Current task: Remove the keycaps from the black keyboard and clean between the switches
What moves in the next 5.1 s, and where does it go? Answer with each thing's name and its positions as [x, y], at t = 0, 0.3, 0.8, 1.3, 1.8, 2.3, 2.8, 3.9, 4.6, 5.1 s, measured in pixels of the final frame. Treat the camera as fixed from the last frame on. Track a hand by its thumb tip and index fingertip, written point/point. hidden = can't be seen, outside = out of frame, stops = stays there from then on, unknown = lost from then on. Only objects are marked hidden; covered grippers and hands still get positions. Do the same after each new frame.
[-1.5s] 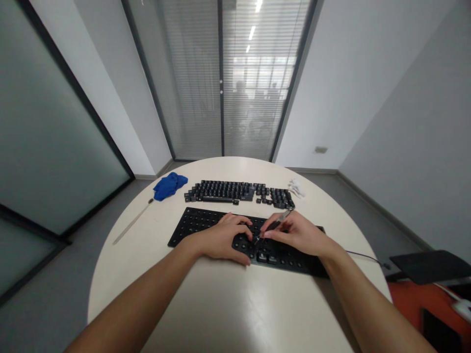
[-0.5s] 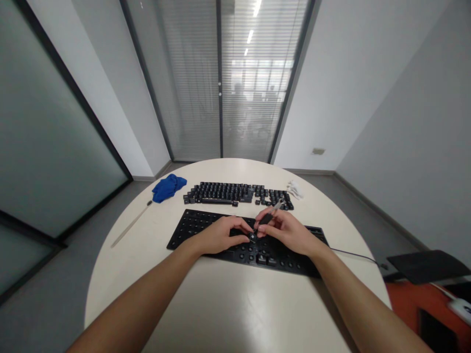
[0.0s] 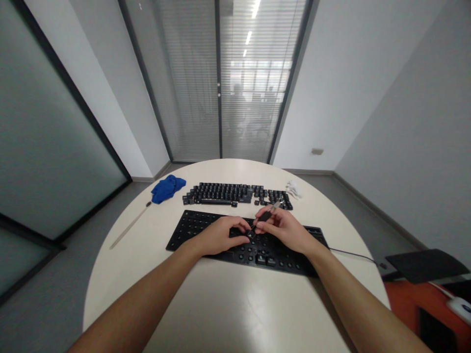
wire keycap puller with black handle: [265, 217] [268, 210] [277, 204] [272, 208] [269, 212] [269, 213] [271, 215] [252, 238] [258, 241] [267, 219]
black keycap: [249, 235] [247, 223] [240, 211] [239, 214] [243, 204] [242, 205] hidden [240, 205] stops
black keycap: [261, 259] [261, 259] [261, 259] [261, 259] [261, 259] [261, 259] [261, 259] [261, 259] [249, 258] [251, 231]
left hand: [248, 241]/[251, 232] [247, 227]/[248, 221] [240, 215]/[242, 209] [238, 216]/[241, 212] [243, 208]/[246, 205] [244, 206]/[244, 204] [244, 208]/[247, 205] [242, 232]/[247, 222] stops
right hand: [256, 224]/[257, 218] [257, 215]/[258, 211] [266, 204]/[271, 202] [260, 211]/[263, 208] [259, 214]/[259, 215] [259, 214]/[259, 216] [261, 215]/[261, 219] [245, 247]/[246, 248] [250, 254]/[250, 255] [256, 226]/[257, 227]

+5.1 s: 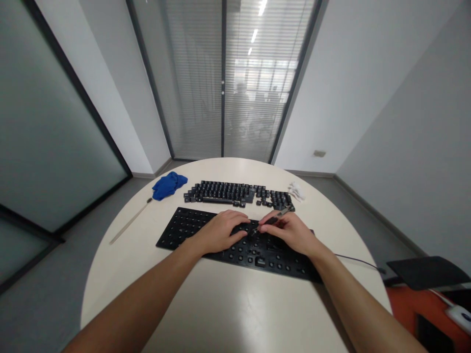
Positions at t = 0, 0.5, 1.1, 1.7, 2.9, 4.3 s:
wire keycap puller with black handle: [271, 221] [268, 220] [263, 219] [262, 220] [276, 208] [280, 210]
left hand: [248, 233]/[253, 224] [247, 230]/[253, 227] [244, 231]/[251, 228] [247, 240]/[251, 235] [252, 238]/[257, 238] [252, 233]/[252, 229]
right hand: [260, 228]/[260, 228] [257, 227]/[255, 224] [254, 226]/[255, 218] [254, 229]/[255, 218] [267, 215]/[268, 206] [271, 211]/[271, 210]

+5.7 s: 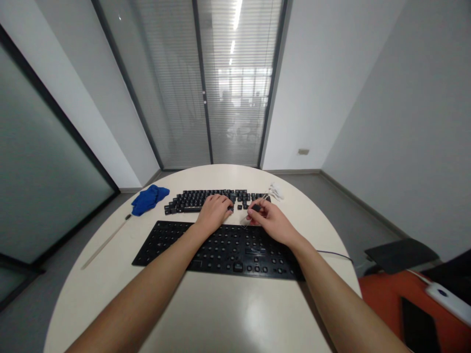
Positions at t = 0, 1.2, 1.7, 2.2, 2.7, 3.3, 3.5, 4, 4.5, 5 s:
wire keycap puller with black handle: [255, 208] [233, 244] [233, 251] [244, 235] [243, 225] [241, 225] [242, 223] stops
black keycap: [238, 267] [238, 267] [229, 263] [239, 257] [233, 236] [231, 238] [229, 236] [229, 235] [229, 234] [228, 237]
left hand: [232, 212]/[232, 207] [224, 240]/[227, 227] [225, 240]/[227, 227] [225, 240]/[227, 228] [226, 242]/[232, 236] [223, 237]/[230, 235] [222, 236]/[230, 234] [221, 234]/[229, 232] [221, 233]/[229, 231] [223, 242]/[227, 235]
right hand: [247, 210]/[249, 210] [225, 250]/[228, 249] [222, 268]/[223, 264] [234, 246]/[237, 246] [230, 231]/[233, 230] [231, 229]/[234, 229] [232, 227]/[234, 227] [231, 224]/[234, 227] stops

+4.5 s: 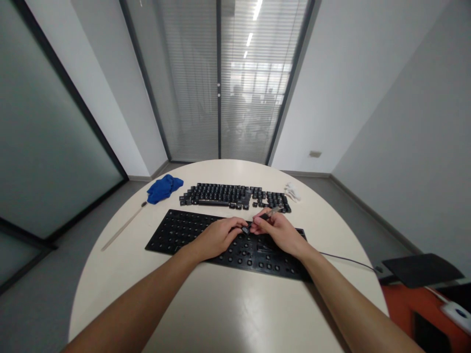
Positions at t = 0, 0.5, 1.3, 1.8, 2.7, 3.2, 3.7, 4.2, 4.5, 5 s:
wire keycap puller with black handle: [264, 217] [264, 218] [265, 216] [276, 209] [283, 209] [293, 206] [294, 205] [293, 206] [293, 205] [302, 201]
black keycap: [245, 230] [244, 234] [243, 233] [240, 227] [250, 223] [255, 206] [252, 208] stops
left hand: [240, 229]/[248, 228] [243, 239]/[247, 232] [244, 241]/[246, 230] [242, 232]/[246, 227] [253, 229]/[251, 224] [258, 212]/[257, 207] [255, 211]/[255, 208] [253, 211]/[252, 208] [253, 210]/[252, 207] [255, 232]/[256, 225]
right hand: [253, 218]/[253, 224] [253, 221]/[253, 226] [256, 217]/[255, 221] [266, 208]/[267, 211] [271, 208]/[271, 212] [279, 203]/[280, 209] [280, 202]/[285, 210] [281, 203]/[286, 212] [280, 203]/[286, 212] [299, 194]/[294, 206]

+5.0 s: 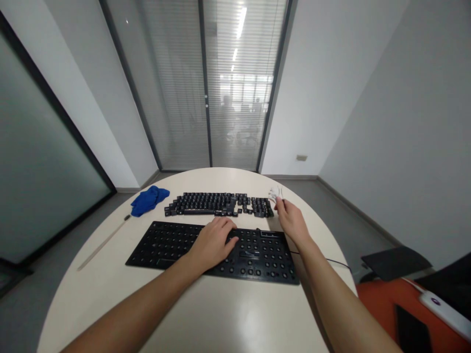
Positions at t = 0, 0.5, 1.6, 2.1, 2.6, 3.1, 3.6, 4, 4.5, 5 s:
wire keycap puller with black handle: [278, 205] [286, 212] [286, 208] stops
long wooden-handled brush: [105, 242] [105, 242] [105, 242] [105, 242] [102, 243] [107, 223] [180, 226] [204, 237] [215, 226] [217, 228]
left hand: [236, 238]/[237, 231] [227, 272]/[236, 246] [233, 271]/[238, 245] [141, 212]/[137, 208] [126, 221]/[127, 216] [121, 211]/[122, 205] [198, 225]/[206, 222] [215, 237]/[221, 234] [208, 230]/[217, 226] [224, 231]/[230, 229]
right hand: [277, 198]/[274, 210] [285, 212]/[288, 214] [280, 207]/[287, 209] [273, 204]/[276, 205] [270, 205]/[272, 208] [244, 224]/[242, 224] [235, 238]/[230, 228] [226, 240]/[223, 233] [243, 224]/[238, 222] [198, 291]/[197, 288]

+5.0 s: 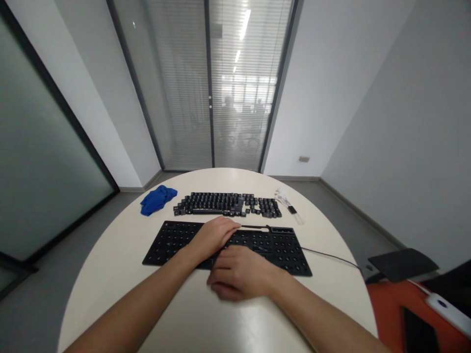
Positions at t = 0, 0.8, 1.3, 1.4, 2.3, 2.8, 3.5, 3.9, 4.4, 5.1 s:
long wooden-handled brush: [230, 227] [235, 235] [240, 239] [241, 240] [240, 243] [241, 244] [241, 250] [240, 250] [242, 252] [245, 261]
left hand: [236, 230]/[242, 228] [236, 240]/[245, 237] [238, 243]/[249, 240] [239, 244]/[250, 241] [240, 248]/[251, 242] [239, 249]/[252, 243] [240, 254]/[251, 250] [240, 254]/[251, 251] [240, 255]/[251, 255] [241, 264]/[253, 265]
right hand: [215, 288]/[213, 286] [263, 212]/[256, 224] [263, 234]/[261, 234] stops

